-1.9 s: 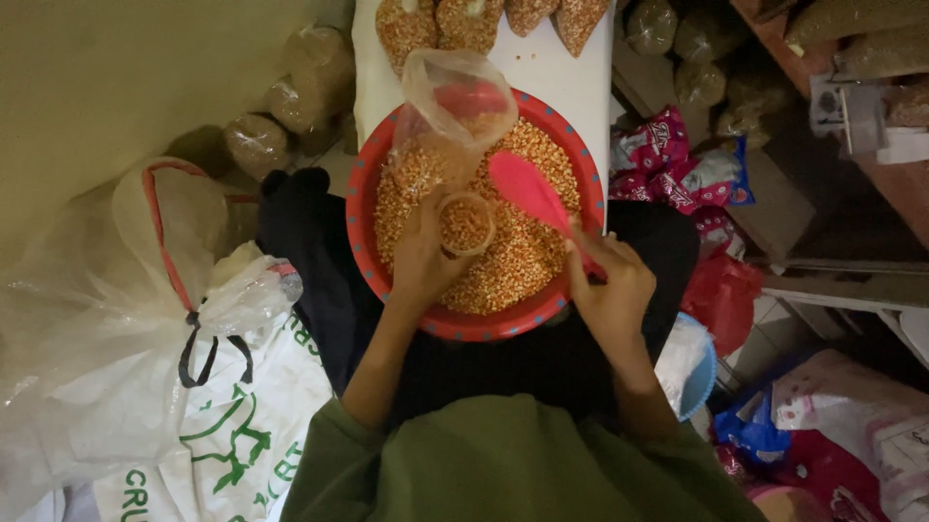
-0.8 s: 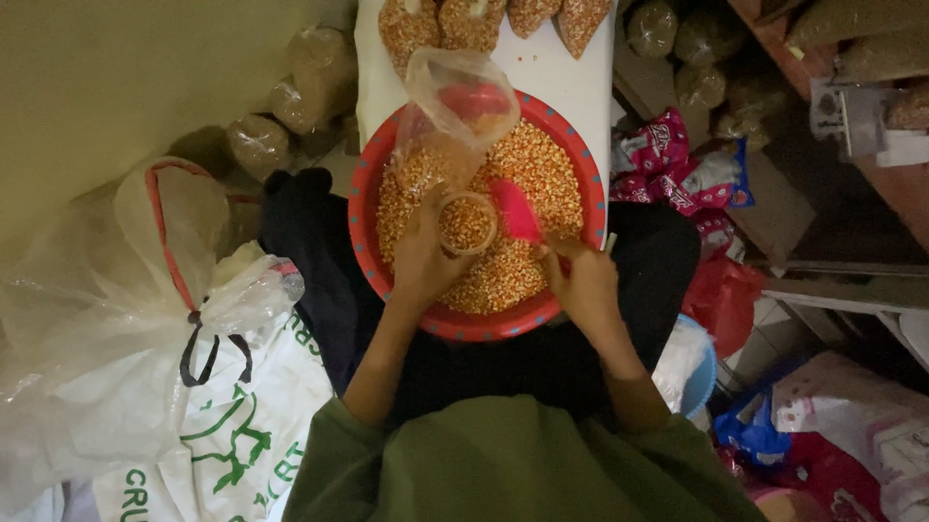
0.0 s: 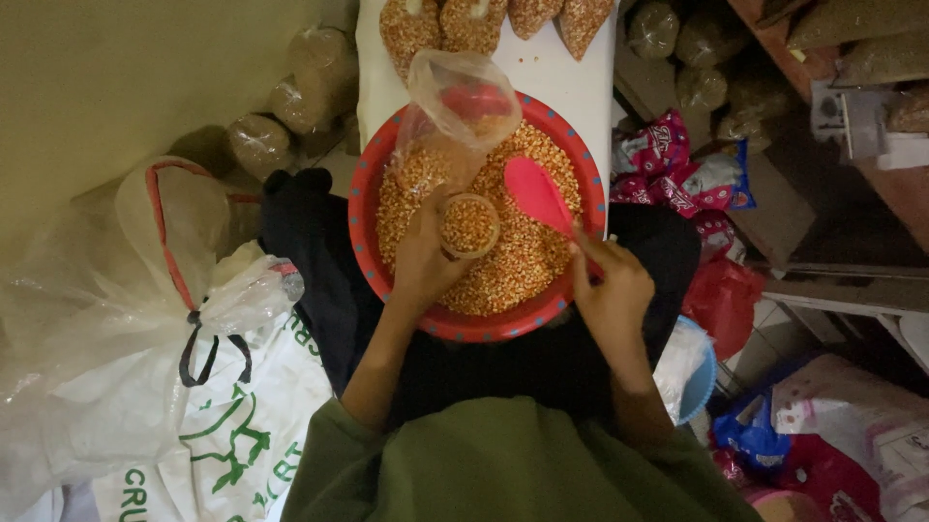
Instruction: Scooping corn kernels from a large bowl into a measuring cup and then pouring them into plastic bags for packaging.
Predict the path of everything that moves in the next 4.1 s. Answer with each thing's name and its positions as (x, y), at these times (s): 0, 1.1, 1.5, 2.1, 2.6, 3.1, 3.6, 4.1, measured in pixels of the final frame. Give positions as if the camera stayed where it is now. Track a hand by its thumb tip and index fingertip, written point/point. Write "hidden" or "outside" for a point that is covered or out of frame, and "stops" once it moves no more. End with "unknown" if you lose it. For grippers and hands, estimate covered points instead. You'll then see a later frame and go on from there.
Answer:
clear plastic measuring cup: (469, 226) (565, 238) (585, 214) (520, 200) (524, 193) (527, 191) (527, 190) (512, 179)
pink plastic scoop: (549, 204) (514, 250) stops
open clear plastic bag: (453, 126) (459, 126) (485, 157) (480, 163) (470, 162) (471, 166) (468, 168) (457, 167)
left hand: (488, 244)/(448, 181) (464, 155)/(442, 119) (475, 154)/(466, 146) (471, 186)/(508, 157) (479, 208)/(500, 153) (485, 221)/(504, 154) (485, 218)/(504, 154) (472, 218)/(491, 150)
right hand: (570, 250)/(570, 232) (544, 275)/(583, 196) (549, 265)/(592, 164) (491, 243)/(516, 158) (504, 223)/(545, 158) (497, 224)/(531, 159) (489, 223)/(537, 161) (492, 218)/(520, 154)

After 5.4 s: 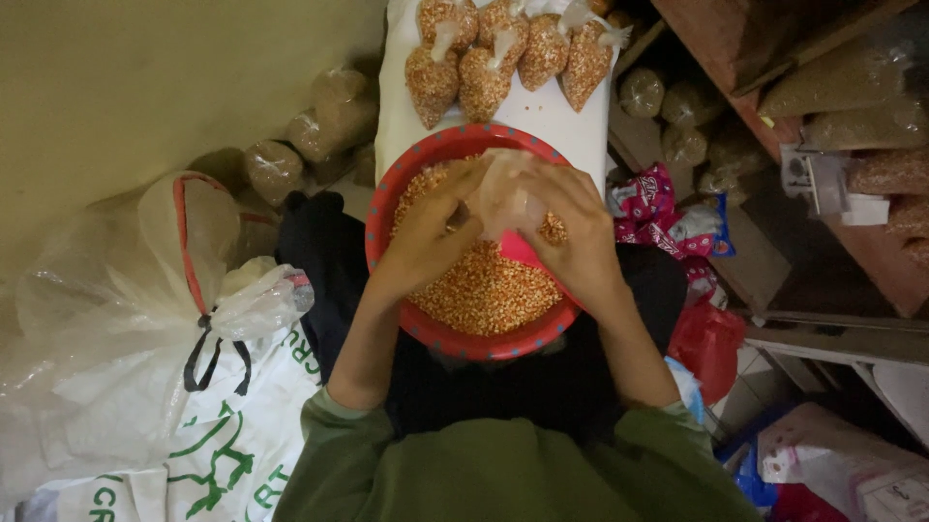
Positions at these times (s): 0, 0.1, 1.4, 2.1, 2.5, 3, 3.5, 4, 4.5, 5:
clear plastic measuring cup: (515, 199) (522, 191) (512, 264) (437, 223) (451, 234) (481, 251) stops
pink plastic scoop: (523, 251) (523, 251) (523, 251) (528, 246) (565, 219) (559, 227) (546, 235) (558, 216) (548, 227) (537, 233)
open clear plastic bag: (479, 183) (479, 181) (497, 149) stops
left hand: (477, 223)/(497, 158) (480, 223)/(495, 160) (536, 294)/(487, 208) (457, 234)/(388, 188) (472, 242)/(430, 195) (493, 274)/(475, 226) stops
right hand: (512, 222)/(519, 178) (512, 220)/(536, 163) (508, 291)/(540, 239) (549, 275)/(541, 261) (583, 262)/(578, 234) (579, 267)/(562, 239) (555, 271)/(552, 252) (575, 258)/(569, 242) (564, 260)/(556, 248) (552, 266)/(547, 260)

